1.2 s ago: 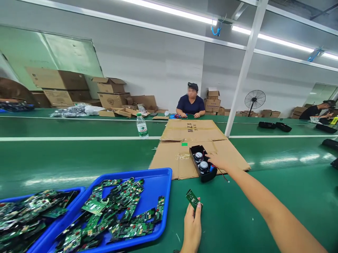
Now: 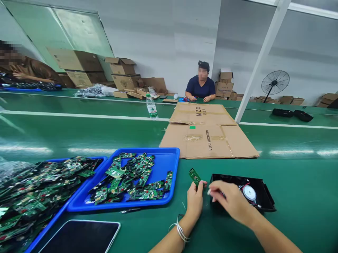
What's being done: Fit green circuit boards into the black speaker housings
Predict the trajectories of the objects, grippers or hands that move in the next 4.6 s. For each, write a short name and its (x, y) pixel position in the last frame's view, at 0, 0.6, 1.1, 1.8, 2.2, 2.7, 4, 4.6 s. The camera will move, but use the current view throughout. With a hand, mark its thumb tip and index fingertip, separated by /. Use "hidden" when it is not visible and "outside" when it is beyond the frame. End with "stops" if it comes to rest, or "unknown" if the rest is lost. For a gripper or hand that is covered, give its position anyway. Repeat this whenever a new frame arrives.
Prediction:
green circuit board: (195, 178) (205, 185) (212, 188) (219, 180) (219, 181) (223, 184) (229, 180) (220, 183)
left hand: (203, 180)/(206, 184) (194, 175)/(209, 169) (206, 182)/(218, 169) (216, 187)/(220, 173) (215, 191)/(219, 176) (217, 195)/(223, 179) (217, 187)/(214, 164) (222, 191)/(221, 175)
right hand: (211, 192)/(209, 194) (225, 176)/(219, 173) (219, 189)/(218, 194) (223, 183)/(225, 197) (225, 182)/(225, 195) (226, 181)/(226, 195) (226, 176)/(228, 184) (232, 178)/(229, 180)

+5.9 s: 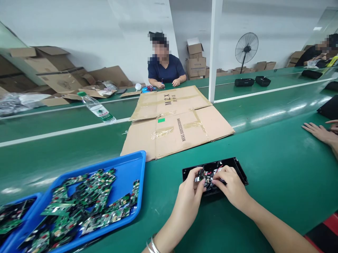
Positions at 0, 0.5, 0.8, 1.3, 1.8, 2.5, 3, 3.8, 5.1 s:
black speaker housing: (214, 179) (214, 179) (214, 179) (214, 179) (213, 178) (214, 179) (214, 179) (214, 179) (207, 181)
green circuit board: (202, 176) (208, 178) (209, 180) (206, 180) (201, 178) (199, 175) (203, 179) (203, 179) (202, 182)
left hand: (205, 179)/(204, 170) (207, 185)/(210, 174) (204, 183)/(210, 174) (204, 181)/(208, 174) (205, 181)/(204, 174) (202, 177)/(197, 173) (206, 182)/(203, 176) (206, 183)/(207, 177) (197, 174)/(191, 187)
right hand: (214, 179)/(213, 181) (211, 183)/(211, 188) (211, 183)/(211, 179) (211, 182)/(212, 182) (222, 163)/(219, 166) (212, 183)/(208, 184) (212, 179)/(213, 184) (210, 183)/(213, 187) (215, 194)/(213, 166)

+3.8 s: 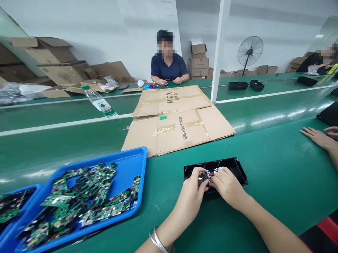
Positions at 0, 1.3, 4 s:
black speaker housing: (215, 177) (208, 179) hidden
left hand: (207, 181)/(209, 175) (200, 171)/(193, 184) unknown
right hand: (211, 181)/(213, 186) (215, 192)/(214, 165) unknown

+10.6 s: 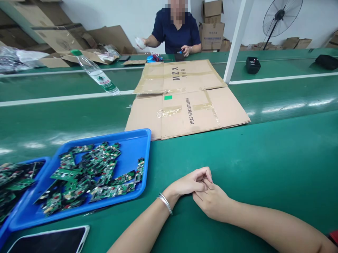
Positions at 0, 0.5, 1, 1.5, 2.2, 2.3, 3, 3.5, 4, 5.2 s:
left hand: (205, 191)/(208, 183) (209, 185)/(207, 182) (208, 187)/(207, 183) (209, 188)/(208, 183) (207, 180)/(211, 173) (206, 182)/(212, 173) (208, 189)/(214, 178) (205, 177)/(211, 165) (205, 183)/(211, 171) (207, 188)/(211, 180)
right hand: (199, 199)/(193, 194) (198, 199)/(194, 195) (198, 201)/(192, 195) (198, 202)/(191, 196) (199, 193)/(196, 190) (199, 193)/(196, 191) (199, 196)/(194, 193) (200, 187)/(197, 184) (199, 187)/(197, 185) (197, 194)/(201, 194)

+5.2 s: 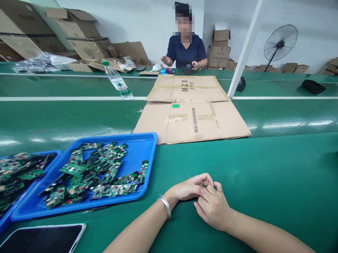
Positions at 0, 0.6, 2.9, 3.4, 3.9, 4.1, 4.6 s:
black speaker housing: hidden hidden (191, 124) (197, 138) (219, 182) (225, 190) (225, 190)
green circuit board: hidden hidden (45, 163) (25, 171) (119, 158) (141, 161) (172, 165)
left hand: (207, 195)/(212, 187) (212, 201)/(210, 190) (16, 141)/(48, 145) (33, 158)/(58, 138) (111, 139)/(113, 143) (136, 143)/(134, 147) (174, 152)/(180, 147)
right hand: (197, 201)/(200, 202) (196, 203)/(195, 204) (190, 127)/(189, 129) (202, 144)/(199, 146) (192, 207)/(193, 189) (186, 218)/(185, 214) (181, 172)/(184, 174)

